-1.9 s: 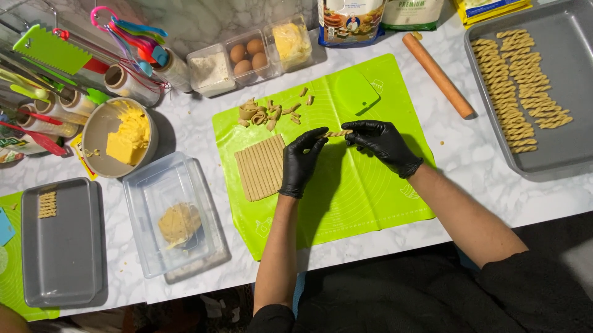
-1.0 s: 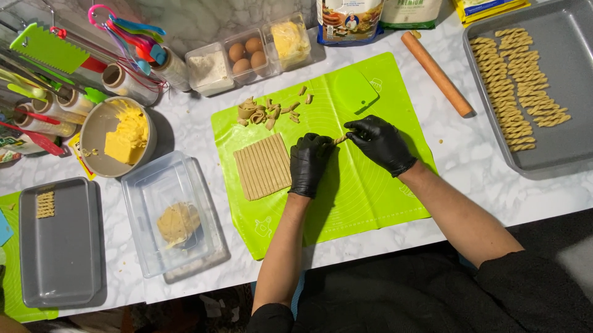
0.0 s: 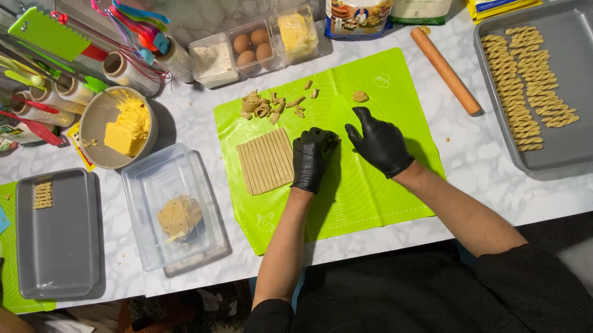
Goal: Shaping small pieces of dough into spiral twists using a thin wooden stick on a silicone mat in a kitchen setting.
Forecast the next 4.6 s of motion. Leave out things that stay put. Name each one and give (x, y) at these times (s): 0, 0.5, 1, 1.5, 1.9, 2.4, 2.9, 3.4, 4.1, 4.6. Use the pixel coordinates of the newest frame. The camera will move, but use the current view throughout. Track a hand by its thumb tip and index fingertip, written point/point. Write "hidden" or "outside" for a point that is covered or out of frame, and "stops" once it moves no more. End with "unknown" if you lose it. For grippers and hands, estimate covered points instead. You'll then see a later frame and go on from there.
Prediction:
twisted dough piece: (350, 135) (350, 135) (350, 135) (351, 135) (365, 135) (473, 133) (560, 131) (565, 135) stops
dough strip: (289, 153) (289, 153) (289, 153) (289, 153) (289, 153) (289, 153) (289, 153) (296, 161) (298, 124) (338, 137)
green plastic dough scraper: (345, 116) (339, 116) (358, 87) stops
left hand: (338, 141)/(335, 138) (335, 139)/(331, 140) (331, 132)/(330, 122) (339, 138)/(337, 138) (334, 137)/(329, 124) (282, 132)/(279, 126) (279, 132)/(279, 125) (287, 132)/(282, 129) (306, 134)/(305, 127) (322, 132)/(319, 126)
right hand: (350, 124)/(356, 109) (337, 121)/(341, 103) (365, 119)/(367, 97) (357, 129)/(356, 124) (365, 135)/(362, 128) (535, 119)/(542, 113) (549, 121)/(553, 114) (450, 118)/(449, 108) (305, 110)/(302, 105) (354, 142)/(349, 129)

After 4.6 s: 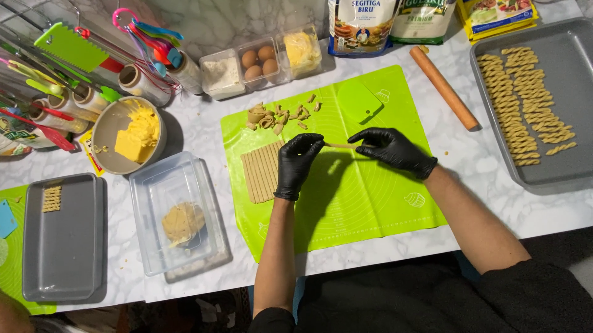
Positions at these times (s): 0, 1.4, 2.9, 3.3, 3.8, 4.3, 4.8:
dough strip: (339, 145) (352, 147) (346, 161) (347, 158) (347, 154) (348, 150) (349, 158)
left hand: (325, 142)/(322, 136) (341, 153)/(337, 151) (358, 189)/(335, 163) (354, 168)/(342, 142) (354, 170)/(340, 148) (354, 174)/(334, 147) (321, 157)/(325, 144)
right hand: (355, 152)/(351, 140) (356, 148)/(356, 140) (355, 184)/(351, 154) (350, 169)/(343, 139) (352, 170)/(344, 142) (354, 163)/(353, 134) (376, 159)/(368, 152)

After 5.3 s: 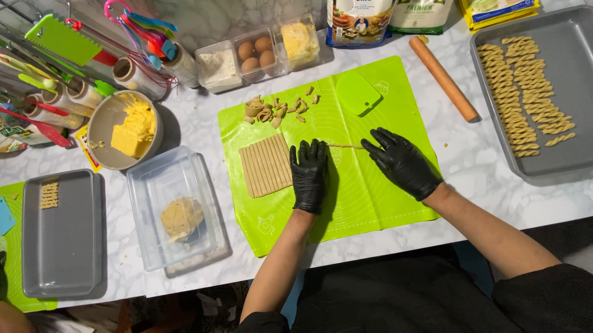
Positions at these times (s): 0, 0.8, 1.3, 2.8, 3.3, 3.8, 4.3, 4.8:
dough strip: (346, 146) (346, 146) (346, 125) (339, 137) (343, 137) (344, 144) (343, 139) (342, 136)
left hand: (325, 164)/(324, 142) (316, 154)/(314, 151) (327, 127)/(328, 121) (336, 137)/(332, 134) (341, 147)/(335, 130) (342, 149)/(342, 140) (342, 143)/(340, 136) (334, 137)/(334, 128)
right hand: (373, 155)/(363, 145) (381, 149)/(374, 142) (366, 113)/(365, 107) (343, 138)/(340, 129) (349, 133)/(344, 126) (344, 140)/(341, 132) (348, 137)/(347, 131) (348, 146)/(346, 132)

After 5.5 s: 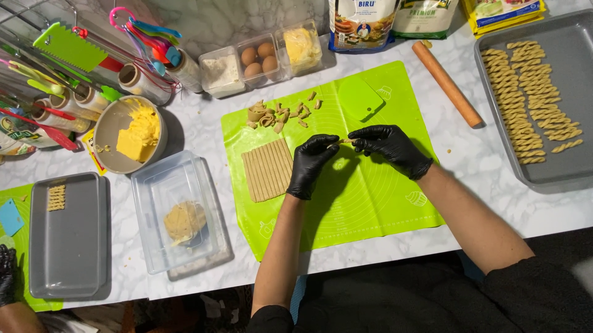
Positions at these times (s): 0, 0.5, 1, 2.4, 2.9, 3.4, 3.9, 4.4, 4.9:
green plastic dough scraper: (361, 99) (361, 99) (361, 99) (337, 125) (355, 93) stops
left hand: (341, 149)/(335, 139) (341, 149)/(339, 138) (336, 146)/(335, 147) (337, 151)/(331, 148) (322, 136)/(322, 133) (340, 150)/(337, 144) (340, 149)/(337, 148) (341, 148)/(339, 144) (342, 146)/(341, 138)
right hand: (354, 143)/(351, 135) (356, 144)/(356, 136) (355, 144)/(354, 140) (332, 130)/(339, 114) (366, 126)/(367, 107) (357, 141)/(357, 137) (357, 139)/(353, 136) (355, 141)/(352, 136) (356, 137)/(351, 131)

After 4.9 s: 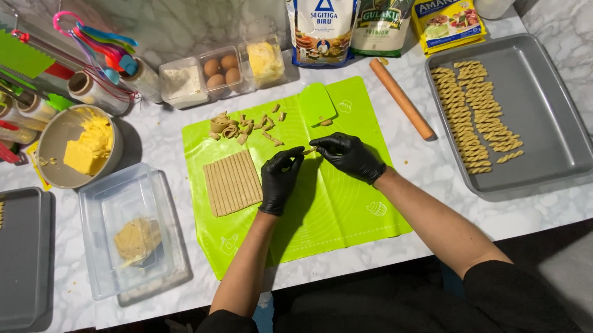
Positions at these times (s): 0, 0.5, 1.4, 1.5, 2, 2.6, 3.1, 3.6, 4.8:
dough strip: (310, 150) (312, 154) (310, 157) (309, 158) (334, 153) (493, 167) (511, 159) (513, 158) (506, 156)
dough strip: (255, 175) (255, 175) (255, 175) (255, 175) (255, 175) (255, 175) (255, 175) (260, 182) (299, 162)
left hand: (304, 158)/(303, 149) (303, 157)/(301, 153) (296, 158)/(294, 152) (275, 152)/(275, 146) (246, 151)/(244, 152) (245, 160)/(251, 152) (246, 163)/(247, 151) (247, 158)/(248, 152) (271, 164)/(265, 163)
right hand: (318, 148)/(312, 142) (319, 155)/(317, 146) (319, 155)/(314, 149) (319, 155)/(315, 148) (337, 150)/(332, 142) (506, 169)/(507, 162) (512, 168)/(526, 155) (506, 149)/(517, 139) (322, 165)/(320, 152)

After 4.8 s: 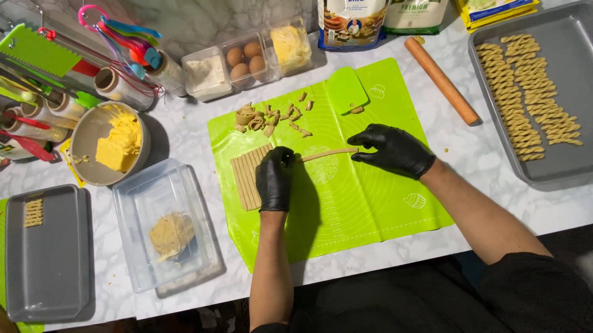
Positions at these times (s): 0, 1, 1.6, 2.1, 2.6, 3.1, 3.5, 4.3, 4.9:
dough strip: (329, 153) (339, 148) (333, 151) (335, 152) (331, 154) (330, 154) (332, 155) (325, 166) (323, 163)
left hand: (298, 155)/(293, 154) (317, 158)/(312, 153) (329, 155)/(325, 151) (318, 159)/(314, 156) (308, 159)/(302, 159) (324, 155)/(319, 153) (324, 156)/(319, 146) (343, 187)/(318, 159) (336, 180)/(315, 153)
right hand: (354, 156)/(352, 142) (355, 144)/(354, 138) (335, 150)/(337, 147) (349, 143)/(351, 140) (354, 142)/(355, 138) (338, 148)/(340, 143) (336, 151)/(330, 140) (338, 183)/(328, 156) (336, 176)/(327, 149)

